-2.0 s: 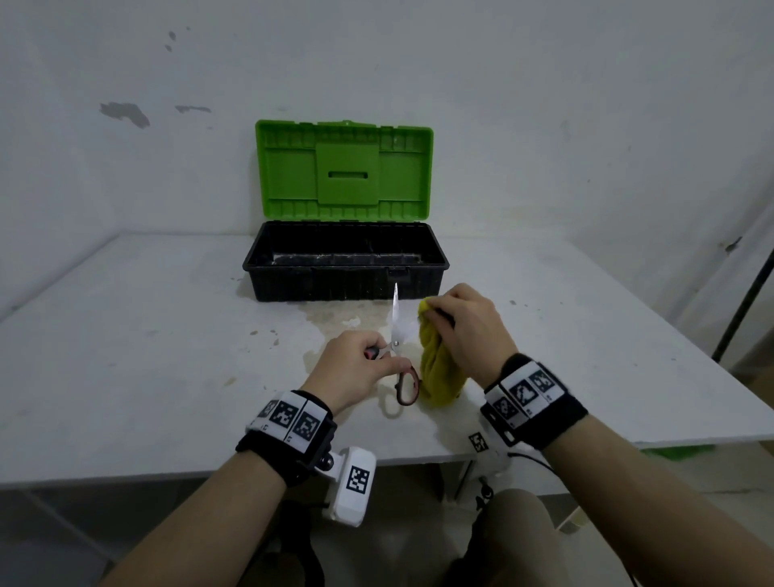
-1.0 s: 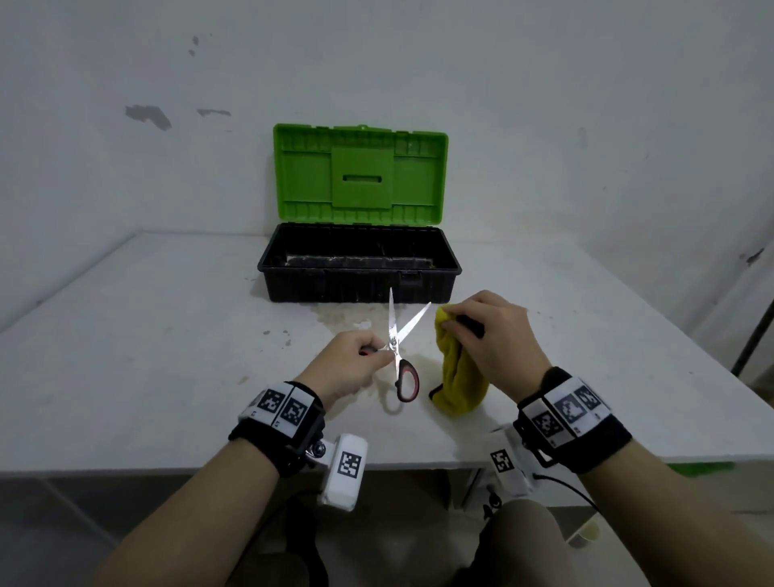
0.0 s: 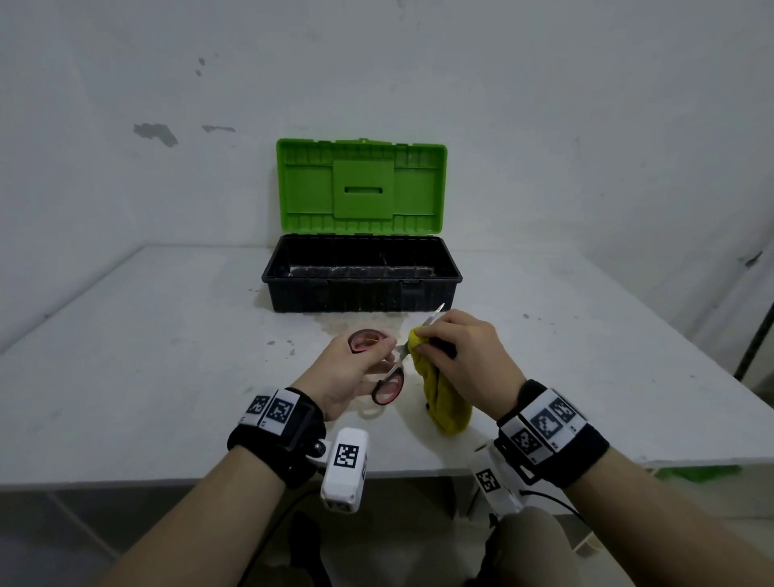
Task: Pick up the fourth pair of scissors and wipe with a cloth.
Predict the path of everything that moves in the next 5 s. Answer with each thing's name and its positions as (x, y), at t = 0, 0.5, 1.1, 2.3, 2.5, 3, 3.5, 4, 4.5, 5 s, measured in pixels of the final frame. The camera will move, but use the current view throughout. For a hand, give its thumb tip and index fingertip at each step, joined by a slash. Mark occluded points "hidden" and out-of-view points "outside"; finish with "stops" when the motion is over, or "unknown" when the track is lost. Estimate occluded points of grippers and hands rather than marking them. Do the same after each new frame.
scissors with red and black handles: (400, 351) (397, 347) (397, 342) (402, 337) (404, 336) (393, 336) (399, 339) (401, 343) (403, 345) (411, 348)
yellow cloth: (441, 387) (440, 392) (439, 392) (435, 385) (434, 381) (436, 383) (425, 391) (452, 354) (443, 366) (435, 375)
left hand: (395, 341)/(396, 341) (395, 345)/(385, 341) (396, 341)/(394, 343) (402, 338)/(407, 339) (403, 335)/(412, 343) (386, 331)/(397, 341) (394, 334)/(405, 343) (391, 338)/(401, 348) (392, 340)/(401, 350) (401, 341)/(410, 352)
right hand: (420, 344)/(416, 335) (418, 347)/(413, 341) (417, 348)/(412, 341) (419, 335)/(423, 325) (429, 345)/(426, 312) (434, 344)/(428, 317) (425, 344)/(416, 325) (458, 306)/(455, 297) (448, 315)/(450, 310) (437, 320)/(437, 313)

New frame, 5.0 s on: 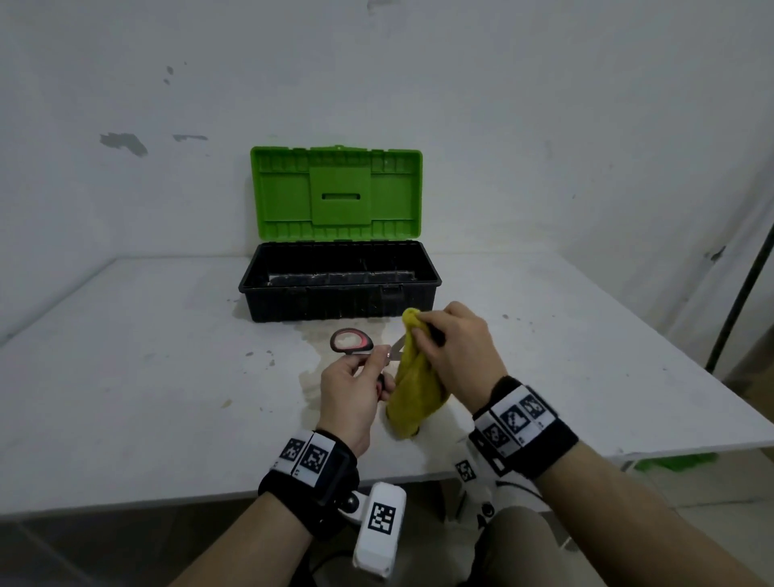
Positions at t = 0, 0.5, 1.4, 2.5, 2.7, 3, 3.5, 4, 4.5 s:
scissors with red and black handles: (391, 353) (383, 360) (371, 368) (386, 352) (384, 358) (384, 368) (395, 372) (381, 352) (385, 355)
yellow cloth: (415, 380) (416, 395) (412, 405) (417, 404) (416, 402) (415, 406) (426, 399) (430, 397) (421, 401)
left hand: (380, 347)/(390, 358) (343, 343)/(360, 349) (342, 343)/(362, 357) (381, 362)/(387, 354) (382, 367)/(385, 359) (389, 383)/(392, 366) (387, 384)/(389, 371) (371, 370)/(373, 359) (380, 367)/(387, 357)
right hand: (414, 325)/(415, 318) (402, 353)/(400, 342) (383, 358)/(382, 358) (404, 357)/(403, 352) (404, 356)/(401, 350) (403, 362)/(398, 356) (417, 354)/(411, 350) (419, 355)/(413, 352) (409, 353)/(404, 349)

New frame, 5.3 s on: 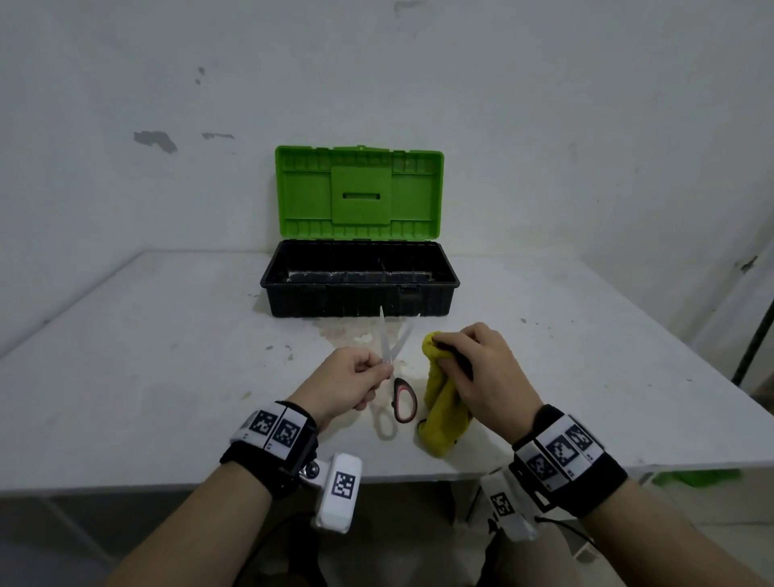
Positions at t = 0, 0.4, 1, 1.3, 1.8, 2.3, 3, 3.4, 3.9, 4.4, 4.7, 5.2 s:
scissors with red and black handles: (389, 361) (394, 360) (396, 367) (400, 364) (398, 368) (400, 371) (396, 371) (389, 373) (397, 384) (402, 385) (406, 384) (412, 384)
yellow cloth: (443, 399) (437, 407) (456, 368) (434, 406) (434, 410) (447, 390) (448, 394) (436, 408) (432, 415) (433, 416) (437, 374) (439, 376)
left hand: (389, 365)/(387, 379) (398, 362)/(384, 378) (398, 367)/(387, 388) (404, 364)/(397, 384) (399, 368)/(395, 389) (400, 370)/(396, 390) (392, 377)/(387, 384) (388, 375)/(387, 386) (398, 379)/(394, 401) (393, 384)/(397, 401) (401, 385)/(403, 401) (406, 383)/(399, 403)
right hand: (442, 356)/(435, 341) (420, 362)/(420, 346) (450, 323)/(449, 311) (415, 370)/(414, 355) (411, 369)/(411, 358) (432, 347)/(432, 339) (439, 355)/(438, 334) (409, 379)/(398, 360) (404, 384)/(396, 368) (405, 387)/(398, 371) (424, 336)/(420, 326) (423, 342)/(419, 329)

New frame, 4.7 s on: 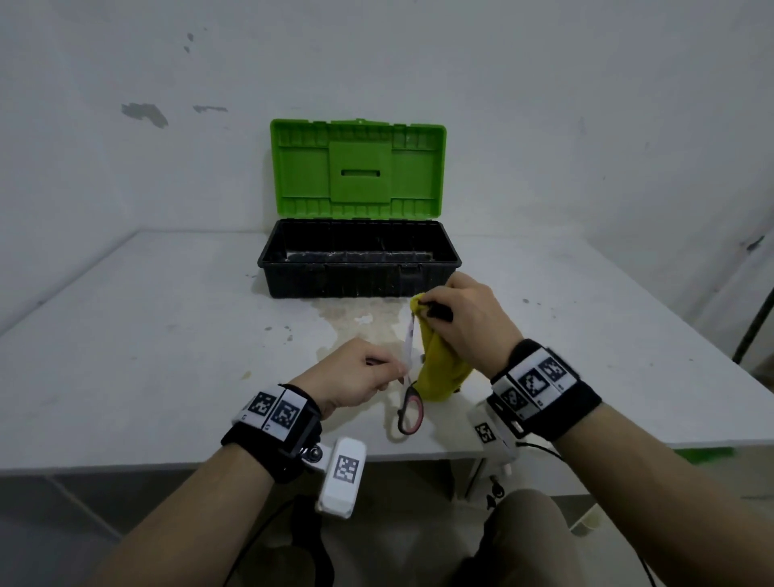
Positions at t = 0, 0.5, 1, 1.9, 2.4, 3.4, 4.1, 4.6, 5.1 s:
scissors with red and black handles: (408, 364) (413, 364) (413, 370) (399, 367) (410, 365) (408, 360) (409, 337) (419, 313) (424, 294)
yellow cloth: (439, 355) (441, 356) (445, 375) (447, 409) (458, 401) (464, 419) (479, 362) (484, 352) (501, 344)
left hand: (402, 366)/(404, 381) (407, 364)/(401, 383) (411, 369)/(409, 388) (380, 337)/(378, 373) (387, 345)/(381, 374) (386, 340)/(382, 369) (386, 321)/(380, 353) (394, 301)/(391, 329) (400, 285)/(403, 315)
right hand: (426, 316)/(422, 306) (424, 322)/(421, 309) (423, 336)/(418, 323) (408, 372)/(402, 356) (428, 359)/(418, 347) (429, 398)/(413, 386) (469, 313)/(465, 304) (486, 316)/(492, 311) (444, 312)/(438, 327)

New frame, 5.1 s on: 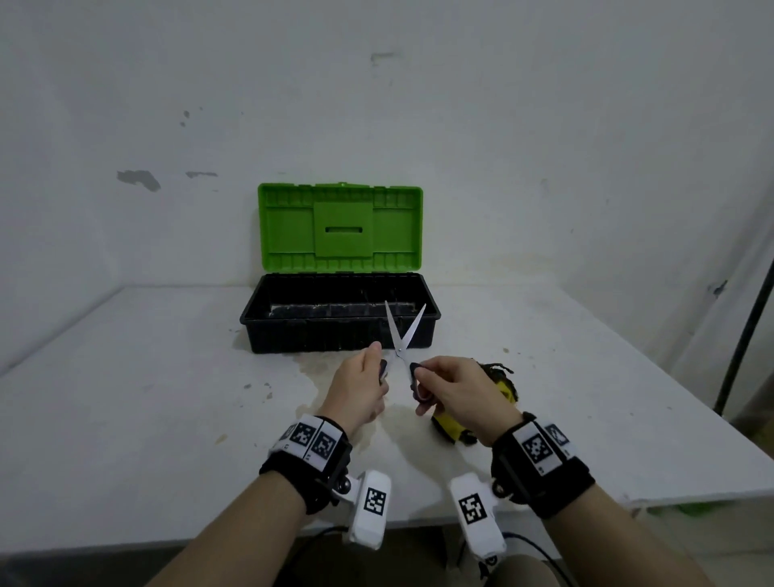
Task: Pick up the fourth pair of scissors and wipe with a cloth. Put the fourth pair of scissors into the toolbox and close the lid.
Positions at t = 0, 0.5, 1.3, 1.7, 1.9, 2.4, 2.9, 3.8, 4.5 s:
scissors with red and black handles: (400, 351) (389, 334) (362, 296) (307, 294) hidden hidden hidden hidden hidden
green toolbox lid: (342, 228) (342, 228) (342, 228) (342, 228) (342, 228) (342, 228) (341, 230) (343, 249) (345, 287)
left hand: (377, 342)/(380, 372) (376, 355)/(383, 368) (306, 289)/(307, 288) (257, 297)/(273, 296) (256, 300)/(263, 288) (257, 299)/(260, 290) (259, 235)/(253, 239) (245, 233)/(242, 229) (251, 314)/(247, 297)
right hand: (420, 368)/(415, 383) (408, 351)/(403, 358) (357, 303)/(376, 330) (299, 299)/(322, 299) (281, 309)/(301, 307) (274, 311)/(282, 317) (391, 222)/(402, 245) (418, 233)/(430, 244) (419, 306)/(433, 300)

